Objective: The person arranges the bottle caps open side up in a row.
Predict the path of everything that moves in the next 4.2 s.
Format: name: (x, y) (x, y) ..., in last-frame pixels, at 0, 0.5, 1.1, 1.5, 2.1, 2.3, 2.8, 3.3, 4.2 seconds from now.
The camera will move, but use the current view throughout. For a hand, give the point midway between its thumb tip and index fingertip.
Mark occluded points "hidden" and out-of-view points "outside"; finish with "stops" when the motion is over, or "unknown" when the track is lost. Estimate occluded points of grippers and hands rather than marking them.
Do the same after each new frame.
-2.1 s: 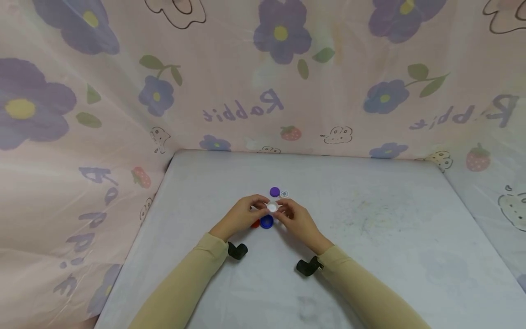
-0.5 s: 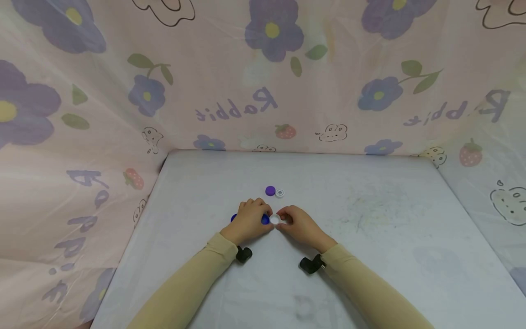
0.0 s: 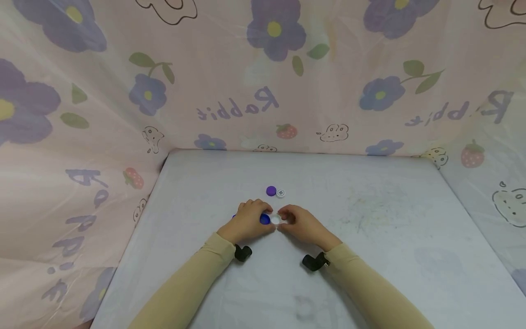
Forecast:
purple bottle cap: (271, 191) (271, 191) (271, 191) (271, 191) (270, 191) (271, 192) (278, 198) stops
left hand: (276, 219) (271, 196) (272, 193) (272, 194) (271, 194) (273, 195) (278, 200) stops
right hand: (281, 220) (282, 195) (277, 191) (277, 193) (275, 194) (276, 195) (282, 201) (282, 201) (287, 200)

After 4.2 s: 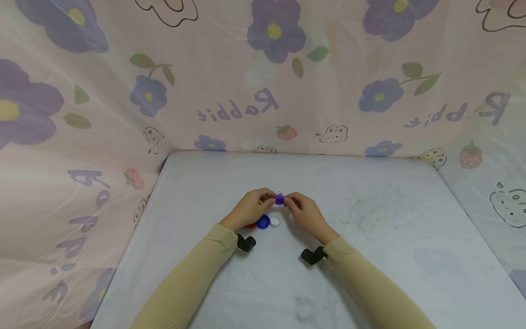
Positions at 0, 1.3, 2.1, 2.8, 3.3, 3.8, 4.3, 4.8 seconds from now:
purple bottle cap: (279, 199) (279, 199) (281, 200) (285, 207) (287, 213) (287, 218) stops
left hand: (279, 200) (278, 197) (281, 203) (286, 209) (288, 216) (287, 222) stops
right hand: (286, 201) (285, 202) (286, 203) (290, 210) (291, 217) (291, 221) stops

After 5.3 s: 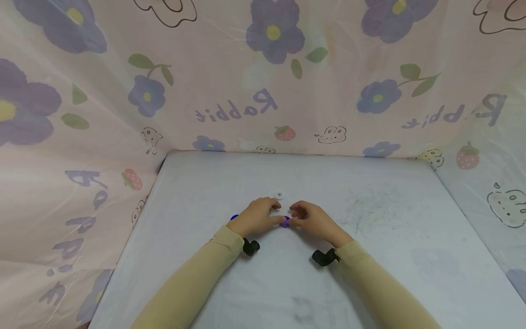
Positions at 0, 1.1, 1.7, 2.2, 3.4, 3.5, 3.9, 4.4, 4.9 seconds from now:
white bottle cap with printed mark: (279, 195) (279, 195) (279, 198) (280, 197) (285, 200) (285, 200) (286, 199) (287, 200) (291, 202)
left hand: (285, 214) (280, 200) (280, 202) (281, 202) (287, 202) stops
right hand: (291, 217) (286, 200) (284, 202) (285, 200) (291, 201) (291, 201) (294, 201) (294, 202) (294, 205)

